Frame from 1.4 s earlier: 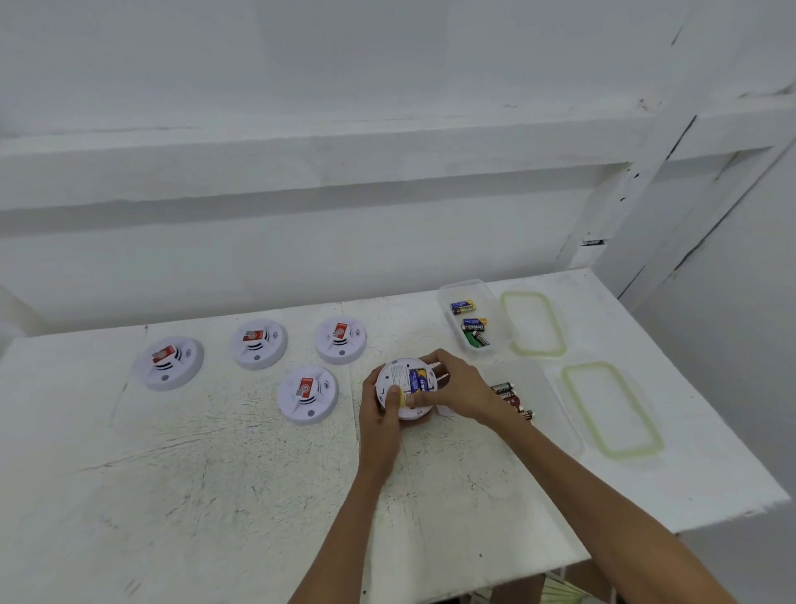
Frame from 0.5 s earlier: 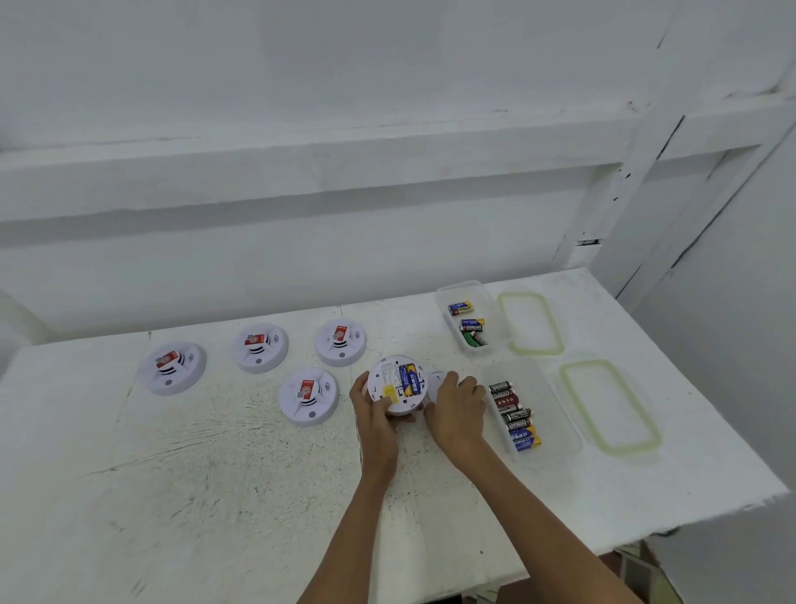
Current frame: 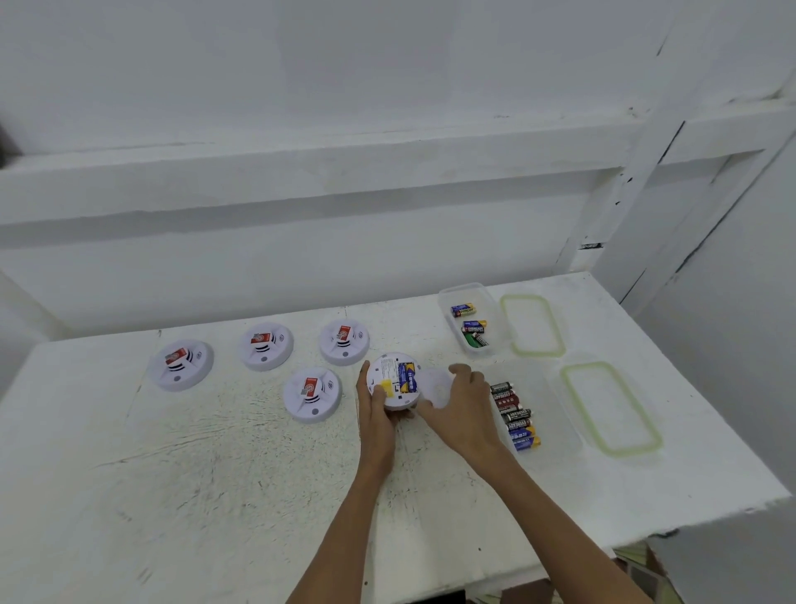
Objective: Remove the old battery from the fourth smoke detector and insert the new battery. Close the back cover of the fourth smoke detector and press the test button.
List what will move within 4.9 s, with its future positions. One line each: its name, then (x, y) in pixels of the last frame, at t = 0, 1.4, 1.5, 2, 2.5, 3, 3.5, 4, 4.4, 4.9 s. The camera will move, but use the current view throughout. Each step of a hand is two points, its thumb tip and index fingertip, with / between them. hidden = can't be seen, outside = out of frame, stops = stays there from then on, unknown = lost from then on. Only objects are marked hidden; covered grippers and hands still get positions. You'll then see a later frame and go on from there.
white round smoke detector: (394, 381) (410, 390) (410, 390) (409, 391) (409, 389) (409, 389) (410, 391) (412, 391) (407, 388) (408, 386)
white detector back cover: (434, 386) (414, 383) (416, 385) (412, 382) (409, 381) (408, 380) (409, 382) (411, 385) (407, 382) (409, 378)
left hand: (378, 388)/(371, 364) (415, 387)/(401, 366) (414, 385)/(397, 365) (410, 385)/(396, 363) (412, 383)/(396, 362) (413, 386)/(400, 365) (410, 386)/(398, 363) (412, 384)/(398, 363) (404, 381)/(396, 365) (386, 374)/(395, 364)
right hand: (416, 403)/(452, 370) (409, 411)/(416, 361) (415, 409)/(419, 356) (426, 401)/(421, 351) (419, 398)/(421, 355) (416, 399)/(414, 359) (423, 401)/(420, 358) (424, 401)/(420, 365) (416, 417)/(420, 363) (414, 415)/(425, 368)

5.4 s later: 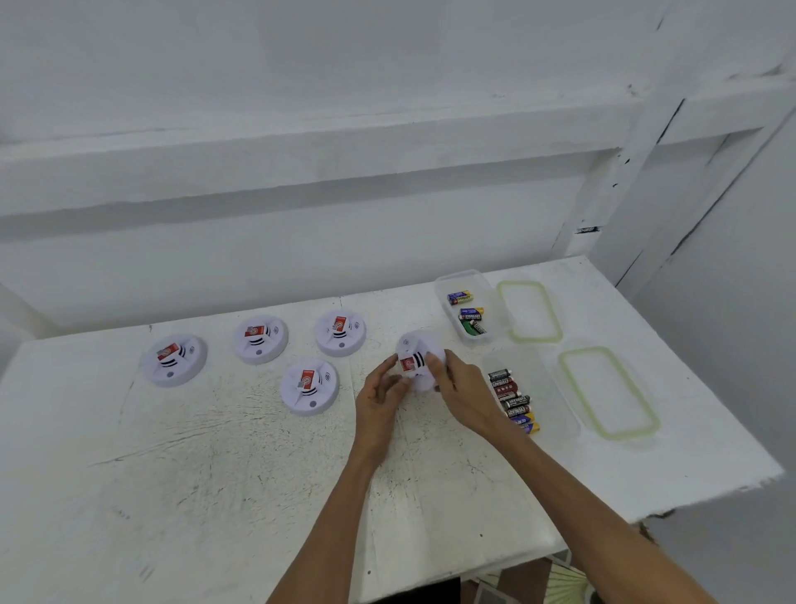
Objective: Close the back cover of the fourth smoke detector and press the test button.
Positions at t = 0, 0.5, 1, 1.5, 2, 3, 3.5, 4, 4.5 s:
white round smoke detector: (418, 360) (412, 364) (408, 365) (408, 371) stops
left hand: (406, 382)/(398, 358) (404, 380)/(379, 355) (407, 380)/(381, 349) (414, 391)/(384, 351) (417, 390)/(386, 352) (387, 374)/(386, 354) stops
right hand: (430, 356)/(433, 375) (429, 362)/(425, 374) (427, 363)/(418, 365) (422, 363)/(417, 380) stops

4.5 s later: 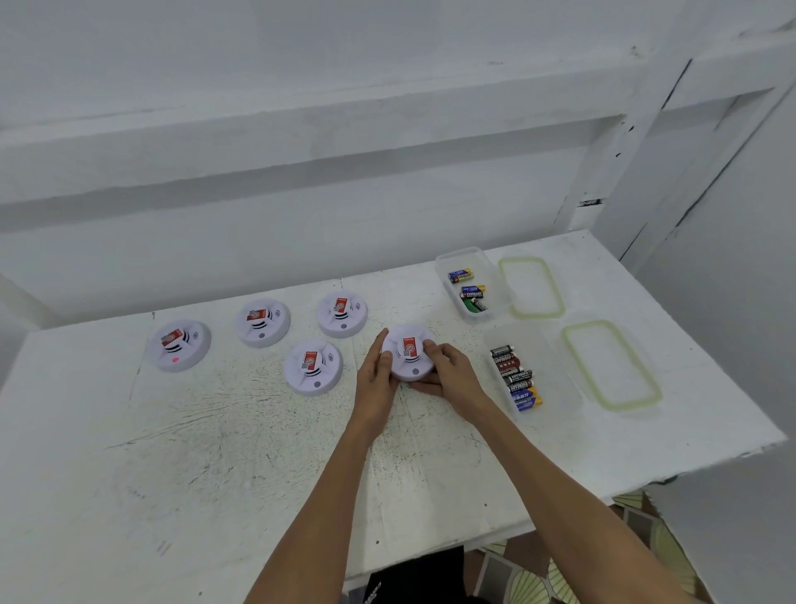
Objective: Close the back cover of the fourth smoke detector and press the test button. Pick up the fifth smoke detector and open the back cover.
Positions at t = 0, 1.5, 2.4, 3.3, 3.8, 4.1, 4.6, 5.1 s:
white round smoke detector: (409, 351) (409, 352) (410, 352) (305, 342) (220, 404) (226, 402) (230, 398) (233, 398)
left hand: (390, 353)/(387, 334) (390, 352)/(388, 332) (390, 353)/(388, 333) (279, 346)/(277, 330) (220, 424)/(210, 396) (242, 429)/(218, 397) (250, 421)/(212, 400) (316, 402)/(301, 365)
right hand: (424, 343)/(419, 358) (424, 343)/(419, 360) (424, 343)/(418, 359) (324, 339)/(332, 329) (239, 421)/(247, 388) (252, 416)/(246, 384) (269, 410)/(262, 389) (331, 398)/(347, 345)

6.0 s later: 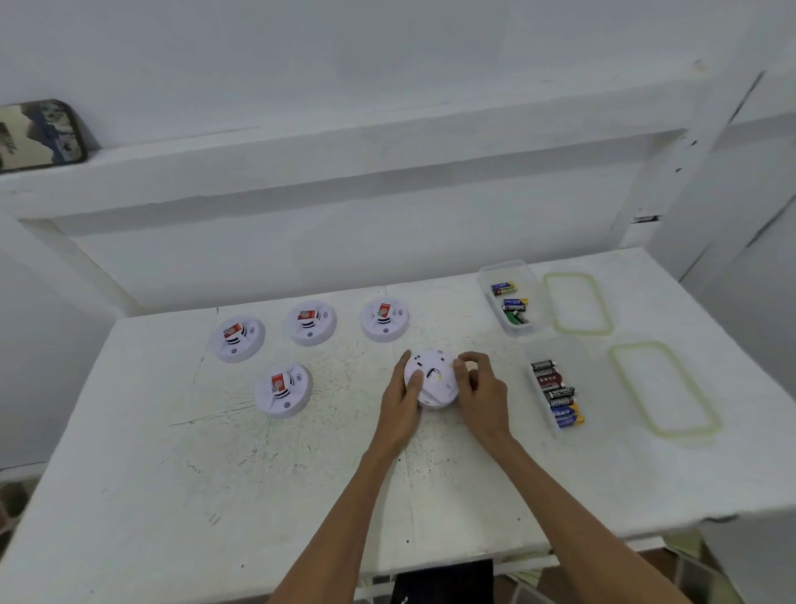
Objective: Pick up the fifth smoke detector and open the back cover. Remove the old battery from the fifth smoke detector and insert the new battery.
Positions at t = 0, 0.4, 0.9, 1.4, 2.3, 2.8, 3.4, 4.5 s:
white round smoke detector: (432, 379) (436, 372) (440, 371) (441, 374) (429, 366) (421, 362) (425, 366) (463, 370)
white detector back cover: (433, 375) (437, 369) (441, 368) (442, 371) (468, 361) (479, 357) (477, 358) hidden
black AA battery: hidden hidden hidden hidden (422, 357) (422, 357) (422, 359) (465, 361)
left hand: (418, 370)/(410, 351) (421, 366)/(422, 347) (415, 367)/(418, 346) (415, 369)/(417, 349) (413, 371)/(401, 347) (406, 369)/(395, 347) (408, 373)/(405, 347) (448, 370)/(442, 346)
right hand: (460, 363)/(459, 363) (464, 370)/(464, 367) (431, 386)/(455, 352) (436, 388)/(454, 356) (450, 369)/(481, 357) (467, 367)/(496, 352) (447, 358)/(440, 353) (461, 349)/(467, 346)

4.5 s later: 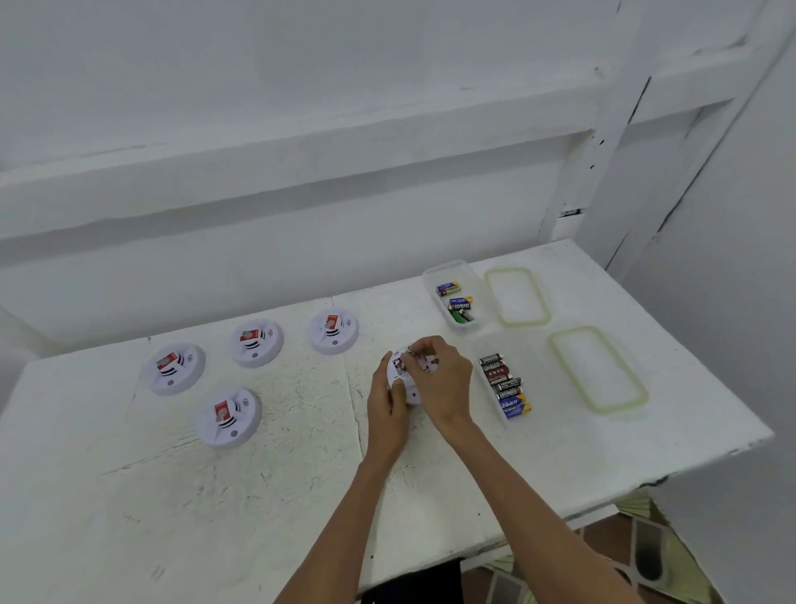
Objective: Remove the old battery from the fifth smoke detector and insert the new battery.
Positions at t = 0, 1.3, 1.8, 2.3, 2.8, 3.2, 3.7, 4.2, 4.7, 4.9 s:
black AA battery: (410, 366) hidden (499, 362) stops
black AA battery: (403, 361) (403, 361) (403, 361) (407, 362) (417, 352) (425, 342) (504, 362) (506, 375) (508, 390) (508, 390)
right hand: (407, 354)/(413, 351) (461, 351)/(455, 347) (402, 366)/(408, 359) (402, 358)/(413, 360) (394, 368)/(392, 356) (420, 343)/(418, 338) (503, 359)/(512, 359) (496, 319)/(499, 329) (474, 309)/(465, 304) (467, 313)/(464, 307)

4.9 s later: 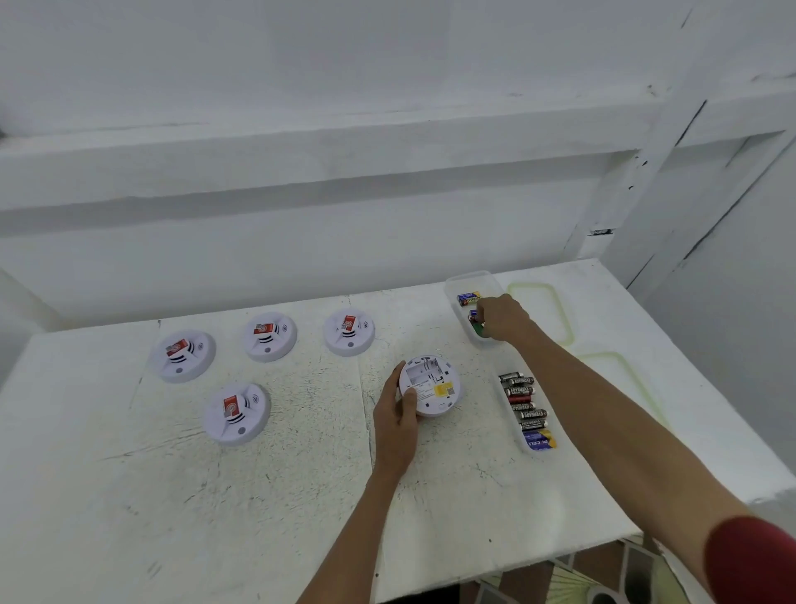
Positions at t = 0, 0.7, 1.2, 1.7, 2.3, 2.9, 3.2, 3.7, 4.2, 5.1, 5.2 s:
white round smoke detector: (429, 385) (428, 385) (425, 386) (419, 383) (429, 385) (429, 385) (428, 386) (428, 383) (425, 385) (413, 386) (406, 388)
black AA battery: (478, 320) (446, 335) (435, 371) (418, 382) stops
dark AA battery: (500, 338) (500, 338) (500, 338) (500, 338) (473, 315) (475, 309) (478, 312) (421, 327) (421, 369) (400, 369) (400, 369)
left hand: (412, 386)/(405, 363) (411, 386)/(406, 362) (411, 389)/(404, 363) (407, 389)/(401, 362) (411, 388)/(403, 364) (412, 385)/(405, 362) (411, 388)/(405, 364) (406, 389)/(398, 363) (407, 385)/(403, 363) (390, 385)/(383, 362) (384, 385)/(369, 363)
right hand: (489, 327)/(486, 320) (440, 335)/(444, 326) (432, 360)/(442, 362) (423, 375)/(435, 362) (481, 317)/(477, 322) (485, 314)/(484, 310) (490, 320)/(489, 310) (422, 329)/(412, 314) (411, 368)/(405, 345) (456, 351)/(447, 349) (443, 370)/(449, 352)

